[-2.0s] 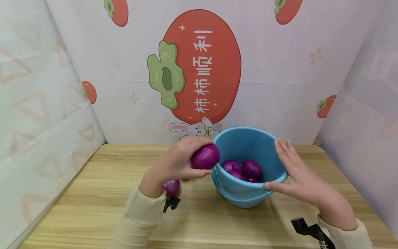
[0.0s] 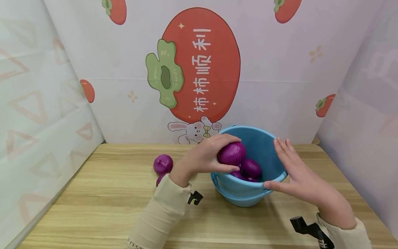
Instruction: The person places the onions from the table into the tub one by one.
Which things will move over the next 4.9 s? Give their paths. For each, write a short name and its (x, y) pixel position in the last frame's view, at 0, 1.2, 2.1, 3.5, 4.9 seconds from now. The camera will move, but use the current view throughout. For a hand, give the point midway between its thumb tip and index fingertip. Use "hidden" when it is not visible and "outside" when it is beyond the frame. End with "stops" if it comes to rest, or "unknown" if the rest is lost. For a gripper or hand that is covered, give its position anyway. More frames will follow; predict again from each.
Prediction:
purple onion: (231, 154) (228, 161) stops
left hand: (239, 157) (234, 157) (227, 155) (207, 159) (174, 170)

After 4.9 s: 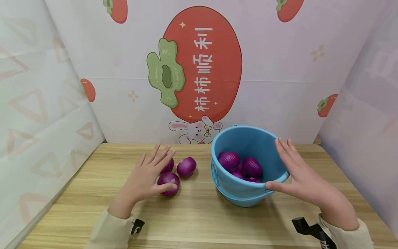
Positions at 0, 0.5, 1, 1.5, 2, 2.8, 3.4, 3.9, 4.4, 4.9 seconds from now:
left hand: (175, 170) (171, 176) (171, 179) (172, 182) (173, 184) (171, 188) (172, 189) (170, 188) (171, 187) (172, 186)

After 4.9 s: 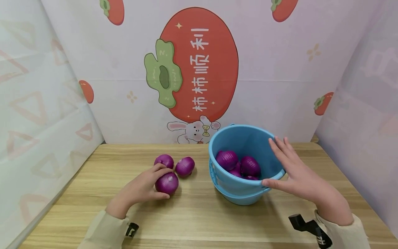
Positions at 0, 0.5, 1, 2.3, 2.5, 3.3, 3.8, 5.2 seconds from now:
large purple onion: (167, 183) (167, 181) (166, 179) (163, 174) (163, 172) (165, 163) (169, 156) (181, 149)
left hand: (171, 185) (170, 184) (169, 182) (167, 176) (166, 174) (169, 166) (172, 160) (185, 152)

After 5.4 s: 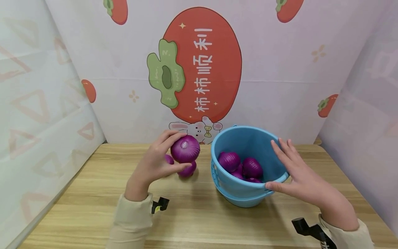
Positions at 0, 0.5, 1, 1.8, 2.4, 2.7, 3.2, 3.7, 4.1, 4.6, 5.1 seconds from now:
large purple onion: (185, 149) (191, 147) (202, 148) (214, 151) (226, 155) (230, 156) (237, 159) (237, 160) (262, 170) stops
left hand: (189, 152) (195, 150) (205, 151) (218, 154) (231, 159) (234, 161) (241, 163) (241, 163) (239, 163) (234, 156) (226, 149)

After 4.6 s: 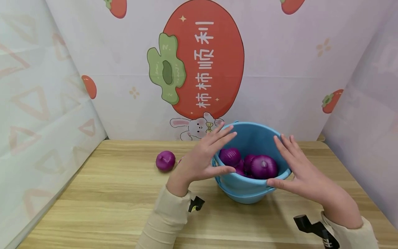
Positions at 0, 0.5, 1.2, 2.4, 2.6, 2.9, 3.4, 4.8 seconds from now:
left hand: (236, 153) (227, 147) (220, 147) (201, 153) (198, 153) (193, 153) (184, 150) (180, 156)

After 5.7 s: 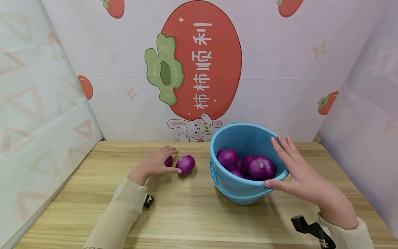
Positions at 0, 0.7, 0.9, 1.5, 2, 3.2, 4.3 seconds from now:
small purple onion: (167, 162) (167, 162) (167, 162) (166, 162) (165, 162) (164, 162) (156, 156)
left hand: (179, 162) (176, 164) (175, 164) (174, 165) (173, 164) (171, 165) (162, 159)

